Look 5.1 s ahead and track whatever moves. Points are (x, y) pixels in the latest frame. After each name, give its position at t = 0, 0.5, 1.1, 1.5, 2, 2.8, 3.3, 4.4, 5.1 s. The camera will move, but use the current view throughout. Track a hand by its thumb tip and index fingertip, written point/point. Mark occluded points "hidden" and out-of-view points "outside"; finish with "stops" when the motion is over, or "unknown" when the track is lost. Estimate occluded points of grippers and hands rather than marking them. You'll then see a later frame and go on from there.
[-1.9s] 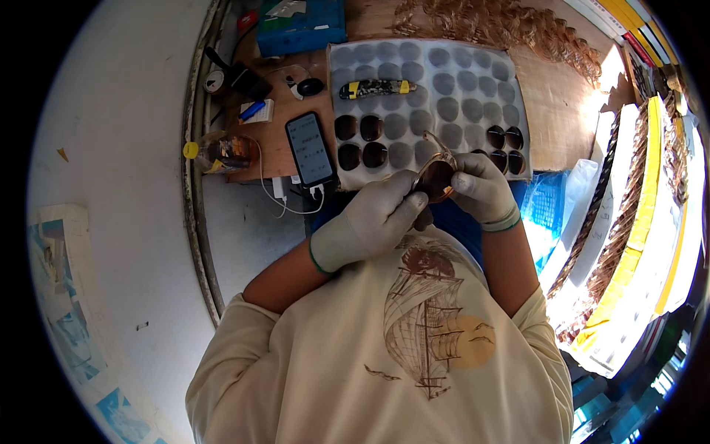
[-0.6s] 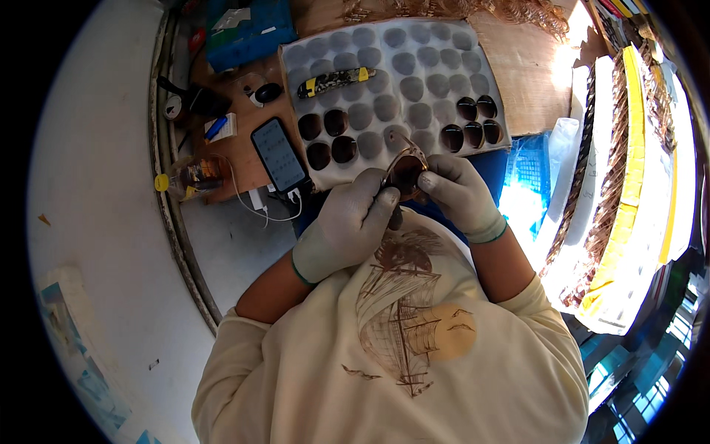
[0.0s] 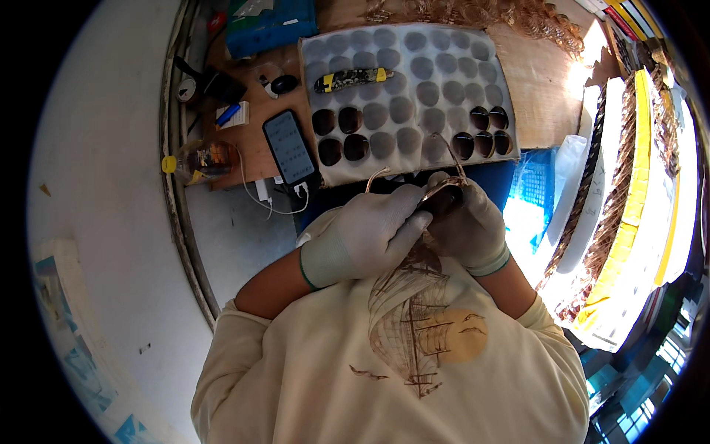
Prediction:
clear brown sunglasses frame: (439, 195) (426, 195) (424, 182) (422, 181) (422, 168) (507, 175) (520, 138) (400, 201) (410, 199)
dark tinted lens: (463, 145) (463, 145) (463, 145) (463, 145) (463, 145) (463, 145) hidden (399, 189) (411, 185)
left hand: (421, 218)/(420, 203) (414, 215)/(423, 189) (405, 202)/(403, 202) (409, 204)/(412, 174) (413, 192)/(405, 151) (498, 116)/(489, 107) (469, 155)/(467, 133) (377, 192)/(389, 177) (390, 195)/(402, 189)
right hand: (485, 190)/(436, 183) (450, 191)/(416, 185) (438, 194)/(424, 197) (432, 198)/(425, 193) (428, 186)/(426, 185) (531, 201)/(531, 200) (504, 161)/(517, 127) (410, 212)/(393, 201) (425, 203)/(407, 199)

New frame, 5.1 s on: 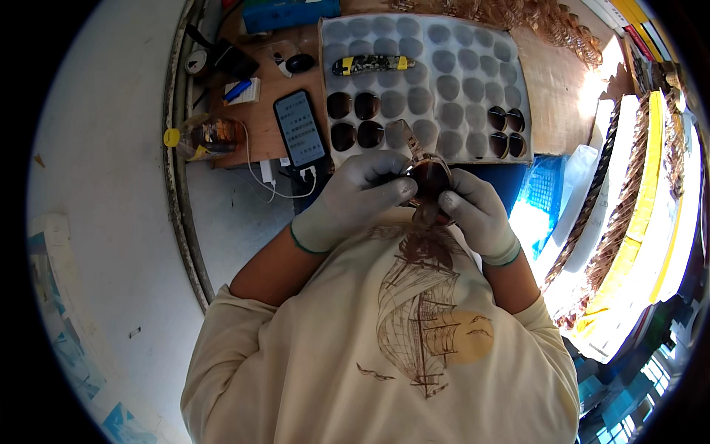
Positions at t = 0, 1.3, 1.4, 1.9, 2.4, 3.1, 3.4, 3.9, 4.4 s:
clear brown sunglasses frame: (428, 193) (453, 193) (458, 192) (473, 148) (552, 124) stops
clear brown sunglasses frame: hidden hidden hidden hidden (389, 9) (351, 104) (410, 133) (436, 150) (436, 151)
dark tinted lens: (428, 179) (455, 192) (459, 192) (466, 151) hidden hidden hidden hidden hidden
dark tinted lens: (366, 105) (366, 105) (366, 105) (366, 105) (366, 105) (391, 126) (409, 133) (456, 153) (449, 152)
left hand: (409, 187)/(421, 182) (429, 201)/(433, 177) (433, 198)/(437, 176) (450, 127)/(459, 109) outside (357, 116)/(359, 98) (418, 137)/(416, 106) (421, 166)/(433, 153) (417, 166)/(415, 157)
right hand: (443, 199)/(424, 192) (449, 206)/(453, 196) (450, 204)/(457, 194) (495, 172)/(483, 146) (510, 110)/(514, 93) (392, 139)/(394, 122) (451, 149)/(452, 118) (465, 173)/(444, 160) (459, 163)/(440, 170)

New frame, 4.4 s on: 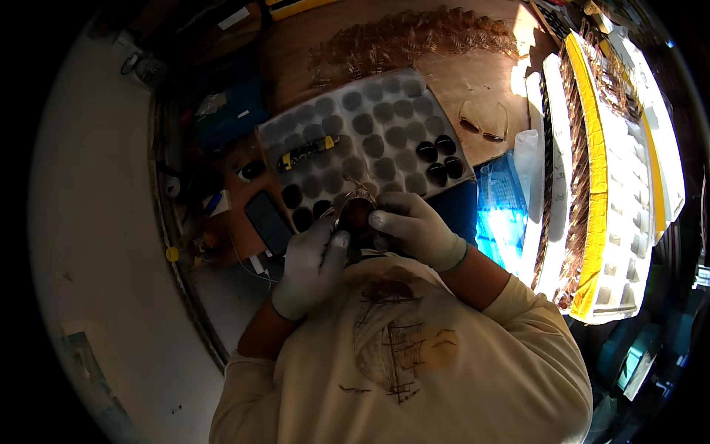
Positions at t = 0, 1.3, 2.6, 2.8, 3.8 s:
clear brown sunglasses frame: (355, 215) (364, 223) (410, 202) (452, 195) (425, 196)
dark tinted lens: (356, 215) (362, 222) (412, 199) (473, 206) (427, 203)
dark tinted lens: (426, 152) (426, 152) (426, 152) (425, 151) (393, 204)
left hand: (341, 234)/(345, 225) (356, 246)/(357, 233) (407, 215)/(408, 185) (430, 150)/(411, 144) (383, 202)/(384, 192)
right hand: (373, 218)/(367, 227) (376, 239)/(374, 230) (420, 211)/(425, 181) (477, 223)/(480, 205) (434, 208)/(425, 182)

